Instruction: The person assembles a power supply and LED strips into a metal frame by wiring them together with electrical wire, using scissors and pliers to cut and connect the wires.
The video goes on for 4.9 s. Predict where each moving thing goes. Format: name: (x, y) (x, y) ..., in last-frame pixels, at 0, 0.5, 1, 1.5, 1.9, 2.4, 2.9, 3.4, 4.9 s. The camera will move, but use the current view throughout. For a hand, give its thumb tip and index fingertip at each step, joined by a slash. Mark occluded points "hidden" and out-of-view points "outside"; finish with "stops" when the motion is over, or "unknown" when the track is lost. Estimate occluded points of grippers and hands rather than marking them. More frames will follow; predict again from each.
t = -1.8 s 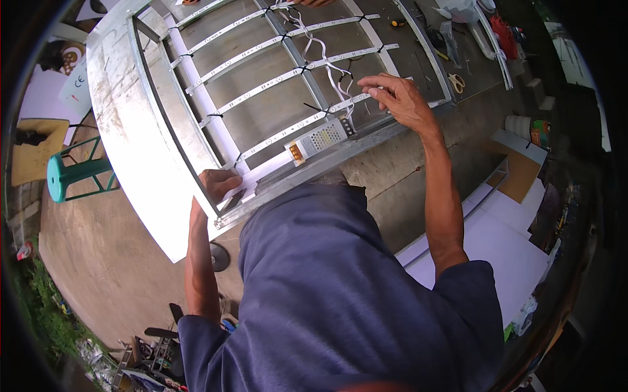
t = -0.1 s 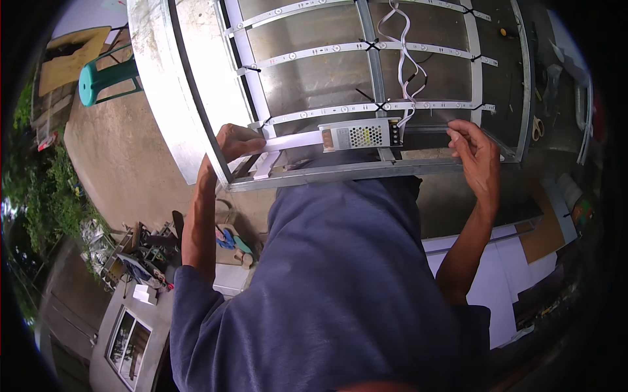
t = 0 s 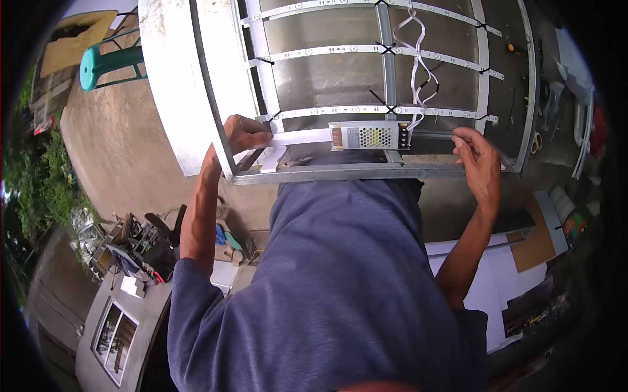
perforated metal power supply: (369, 136) (364, 136) (367, 128) (366, 125) (361, 122) (364, 122) (367, 127) (369, 130) (370, 131)
long white plastic strip: (299, 137) (304, 134) (308, 130) (310, 123) (307, 121) (306, 124) (310, 127) stops
left hand: (268, 138)/(266, 136) (271, 138)/(276, 128) (277, 130)/(279, 127) (276, 124)/(275, 120) (272, 123)/(270, 122) (275, 125)/(273, 125) (277, 131)/(274, 128) stops
right hand: (459, 139)/(456, 131) (396, 149)/(389, 125) (380, 134)/(374, 112) (379, 110)/(383, 110) (371, 118)/(371, 110) (374, 126)/(375, 112) (378, 126)/(378, 110) stops

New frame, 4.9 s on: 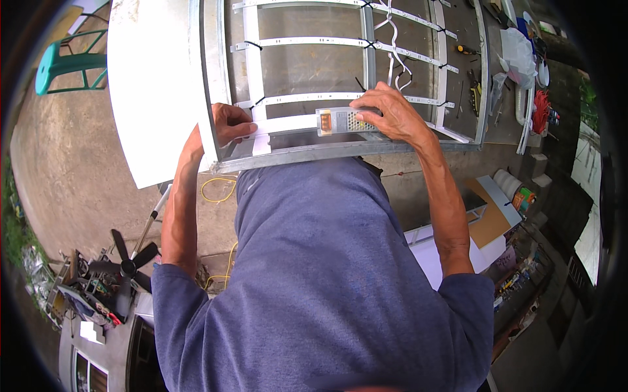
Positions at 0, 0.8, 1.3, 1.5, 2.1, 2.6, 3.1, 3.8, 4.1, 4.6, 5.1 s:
perforated metal power supply: (347, 121) (346, 121) (346, 120) (346, 120) (346, 120) (346, 120) (346, 120) (346, 122) (403, 75) (531, 132) (460, 110)
long white plastic strip: (289, 123) (286, 126) (286, 126) (286, 127) (284, 127) (285, 126) (287, 125) (284, 123) (283, 107) (108, 132) (269, 58)
left hand: (254, 127)/(250, 125) (254, 128)/(249, 128) (252, 128)/(248, 129) (251, 130)/(247, 130) (251, 130)/(248, 131) (251, 129)/(247, 129) (252, 127)/(248, 126) (249, 125)/(246, 124) (200, 133)/(202, 135) (110, 190)/(116, 190) (207, 153)/(210, 149)
right hand: (358, 117)/(354, 106) (357, 119)/(354, 108) (357, 118)/(355, 108) (357, 118)/(354, 108) (357, 120)/(353, 108) (358, 120)/(353, 107) (356, 119)/(353, 107) (360, 119)/(352, 104) (412, 91)/(408, 63) (529, 144)/(533, 131) (457, 109)/(458, 106)

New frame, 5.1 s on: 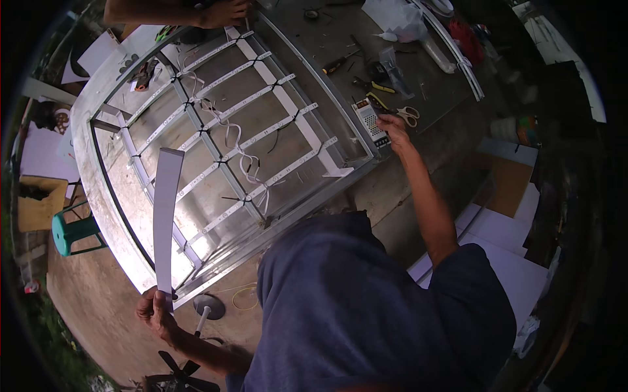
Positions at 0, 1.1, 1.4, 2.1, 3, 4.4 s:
perforated metal power supply: (371, 122) (333, 112) stops
long white plastic strip: (164, 223) (401, 116) (377, 125) stops
utility knife: (424, 91) (420, 82) (419, 79) (424, 83) (384, 136) (384, 135)
left hand: (155, 293)/(161, 289) (383, 147)/(377, 153) (365, 155)/(359, 157) (372, 145)/(363, 137) (373, 149)/(366, 142) (374, 149)/(367, 141)
right hand: (374, 121)/(376, 116) (397, 101)/(387, 96) (411, 88)/(411, 81) (418, 86)/(416, 81) (387, 145)/(386, 142) (385, 144)/(387, 141)

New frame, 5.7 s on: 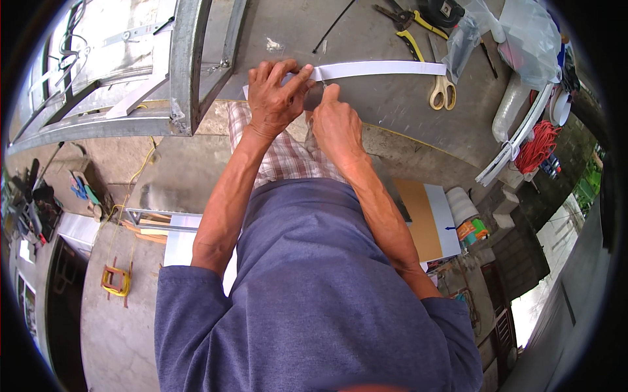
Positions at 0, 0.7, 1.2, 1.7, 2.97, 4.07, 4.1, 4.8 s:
long white plastic strip: (353, 69) (353, 68) (352, 67) (353, 64) (423, 127) (166, 54) (146, 46) (60, 78)
short white strip offcut: hidden hidden hidden hidden (276, 95) (325, 76) stops
utility knife: (325, 85) (324, 87) (324, 92) (398, 103) (456, 106) stops
left hand: (310, 83)/(313, 67) (309, 82)/(312, 68) (308, 81)/(311, 68) (304, 76)/(303, 64) (342, 83)/(338, 71) (60, 181)/(55, 148) (47, 190)/(44, 158) (60, 96)/(72, 82)
right hand: (321, 107)/(330, 104) (320, 107)/(330, 106) (322, 114)/(331, 113) (397, 115)/(400, 107) (393, 101)/(400, 97) (313, 125)/(295, 93) (287, 113)/(269, 80) (73, 67)/(80, 56)

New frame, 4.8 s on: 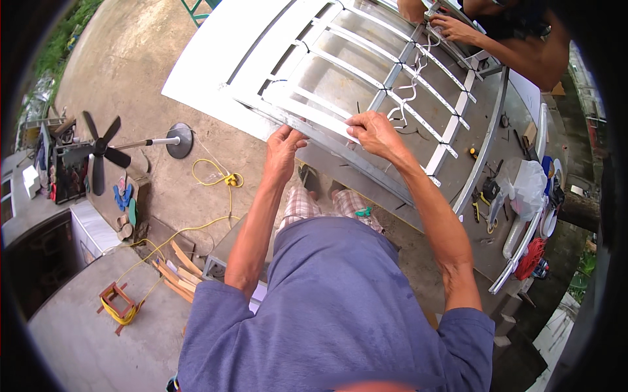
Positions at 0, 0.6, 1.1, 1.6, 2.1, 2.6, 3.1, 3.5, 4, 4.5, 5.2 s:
long white plastic strip: (316, 115) (321, 125) (320, 130) (315, 131) (308, 130) (312, 129) stops
left hand: (301, 125)/(305, 124) (318, 122)/(315, 126) (318, 129)/(314, 132) (338, 147)/(339, 145) (336, 147)/(335, 149) (341, 147)/(341, 151) (344, 150)/(341, 156) (340, 152)/(339, 150) (341, 151)/(340, 150) (339, 148)/(338, 149) (337, 146)/(334, 148)
right hand: (350, 128)/(347, 122) (371, 130)/(365, 127) (362, 150)/(361, 151) (362, 153)/(361, 155) (361, 149)/(359, 154) (364, 151)/(363, 157) (366, 151)/(367, 160) (364, 151)/(364, 159) stops

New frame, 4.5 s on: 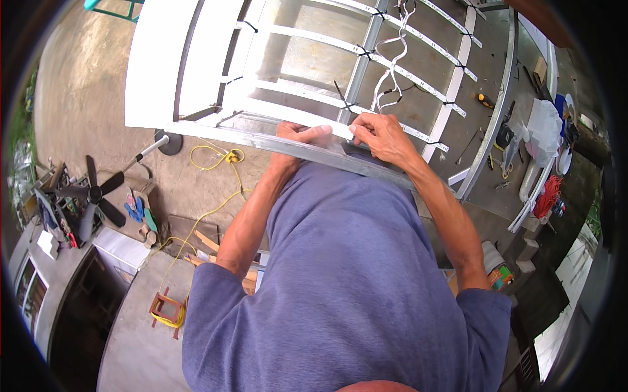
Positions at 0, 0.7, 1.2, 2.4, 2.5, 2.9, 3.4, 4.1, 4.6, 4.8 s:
long white plastic strip: (296, 117) (294, 115) (293, 115) (279, 115) (280, 114) (285, 111) (287, 113) (297, 113) (296, 112) (302, 111)
left hand: (327, 129)/(326, 129) (325, 127)/(322, 129) (326, 128)/(323, 129) (312, 127)/(293, 106) (310, 126)/(293, 107) (313, 124)/(308, 117) (314, 124)/(308, 119) (331, 126)/(328, 121) (330, 122)/(330, 120) (313, 113)/(321, 117)
right hand: (353, 127)/(356, 134) (353, 125)/(355, 131) (353, 125)/(356, 131) (502, 152)/(499, 145) (502, 156)/(500, 151) (488, 160)/(487, 156) (496, 156)/(494, 151) (377, 134)/(350, 126) stops

